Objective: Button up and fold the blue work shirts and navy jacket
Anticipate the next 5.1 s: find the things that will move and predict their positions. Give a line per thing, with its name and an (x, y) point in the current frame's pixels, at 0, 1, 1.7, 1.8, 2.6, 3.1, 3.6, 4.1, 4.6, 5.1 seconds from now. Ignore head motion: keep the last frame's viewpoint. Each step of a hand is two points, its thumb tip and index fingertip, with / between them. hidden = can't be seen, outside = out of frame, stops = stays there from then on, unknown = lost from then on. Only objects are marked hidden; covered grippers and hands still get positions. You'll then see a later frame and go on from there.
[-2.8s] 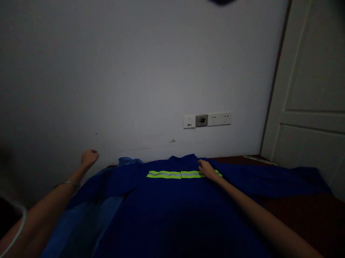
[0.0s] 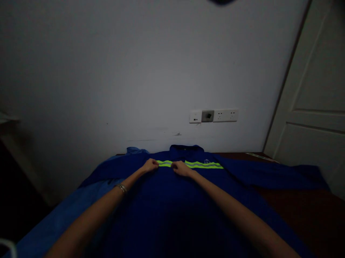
left hand: (157, 167)/(158, 166) (165, 173)/(166, 172) (164, 171)/(166, 169) (165, 170)/(167, 168) (166, 166)/(167, 165) (166, 162)/(167, 162) (162, 159)/(164, 157) (167, 165)/(167, 166) (166, 167)/(166, 168) (170, 157)/(168, 163)
right hand: (175, 169)/(171, 167) (169, 171)/(167, 172) (168, 168)/(166, 170) (168, 168)/(167, 169) (169, 165)/(168, 167) (169, 162)/(168, 163) (170, 162)/(168, 162) (170, 163)/(167, 163) (170, 160)/(170, 161) (190, 148)/(189, 148)

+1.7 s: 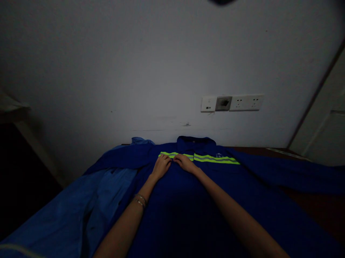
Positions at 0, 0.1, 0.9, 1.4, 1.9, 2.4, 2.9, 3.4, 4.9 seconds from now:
dark blue work shirt with neon reflective stripes: (191, 193) (191, 193) (191, 193) (191, 194) (190, 193) (190, 193) (191, 194) (197, 197) (203, 196)
left hand: (171, 163)/(173, 161) (171, 162)/(174, 160) (173, 158)/(174, 157) (173, 154)/(174, 154) (168, 150)/(171, 148) (174, 157)/(174, 158) (173, 159)/(173, 160) (178, 148)/(175, 155) (214, 164)/(214, 169)
right hand: (175, 160)/(173, 162) (175, 160)/(173, 161) (176, 157)/(176, 160) (176, 154)/(175, 154) (178, 153)/(175, 153) (177, 154)/(174, 154) (178, 152)/(177, 153) (203, 138)/(200, 139) (226, 167)/(224, 168)

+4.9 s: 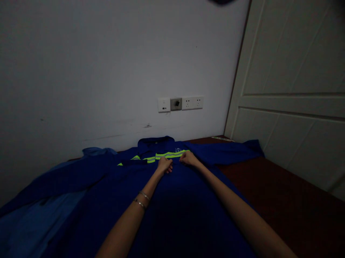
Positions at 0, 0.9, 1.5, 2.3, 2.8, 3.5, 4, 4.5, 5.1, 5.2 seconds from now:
left hand: (173, 161)/(173, 165) (173, 154)/(173, 156) (176, 160)/(178, 159) (176, 156)/(176, 161) (173, 160)/(171, 161) (172, 153)/(171, 154) (170, 150)/(172, 152) (177, 158)/(178, 158) stops
right hand: (182, 161)/(181, 162) (179, 159)/(179, 160) (180, 155)/(180, 156) (180, 155)/(179, 157) (182, 160)/(180, 161) (179, 157)/(179, 160) stops

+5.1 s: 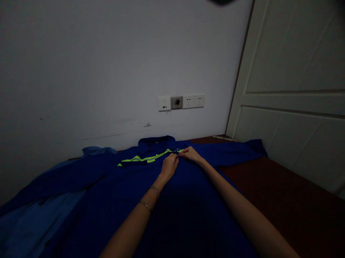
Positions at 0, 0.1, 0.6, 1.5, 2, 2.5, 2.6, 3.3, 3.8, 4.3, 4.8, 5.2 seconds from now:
dark blue work shirt with neon reflective stripes: (165, 193) (166, 193) (165, 193) (160, 192) stops
left hand: (178, 159)/(179, 160) (178, 159)/(179, 159) (178, 159)/(178, 161) (158, 156)/(156, 161) (157, 157)/(157, 160) (157, 152)/(157, 154) (157, 152)/(157, 154) (158, 161)/(156, 163) (156, 163)/(154, 165) (156, 158)/(154, 162) (155, 162)/(157, 163) (155, 162)/(158, 161)
right hand: (180, 155)/(180, 157) (180, 155)/(180, 157) (181, 154)/(180, 155) (170, 158)/(165, 159) (161, 160)/(159, 161) (158, 159)/(157, 158) (157, 159)/(156, 158) (158, 160)/(157, 160) (158, 159)/(157, 159) (157, 161)/(156, 159) (160, 162)/(159, 160) (161, 160)/(159, 159)

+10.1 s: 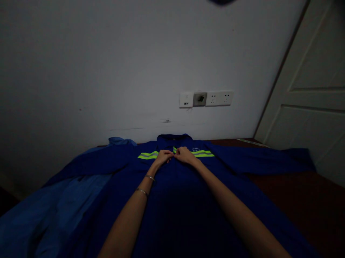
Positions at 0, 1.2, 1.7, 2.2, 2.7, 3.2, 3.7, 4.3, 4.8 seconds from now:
dark blue work shirt with neon reflective stripes: (176, 188) (175, 195) (177, 209) (178, 213) (176, 210) (176, 215) stops
left hand: (172, 156)/(173, 156) (167, 152)/(168, 159) (173, 180)/(175, 183) (174, 181)/(175, 177) (176, 178)/(175, 180) (175, 180)/(173, 181) (173, 177)/(175, 178) (170, 178)/(172, 175) (173, 178)/(175, 176)
right hand: (174, 156)/(177, 157) (182, 155)/(181, 157) (180, 179)/(174, 176) (177, 178)/(176, 175) (177, 174)/(175, 174) (177, 174)/(175, 174) (175, 180)/(174, 176) (179, 178)/(177, 175) (179, 178)/(177, 175)

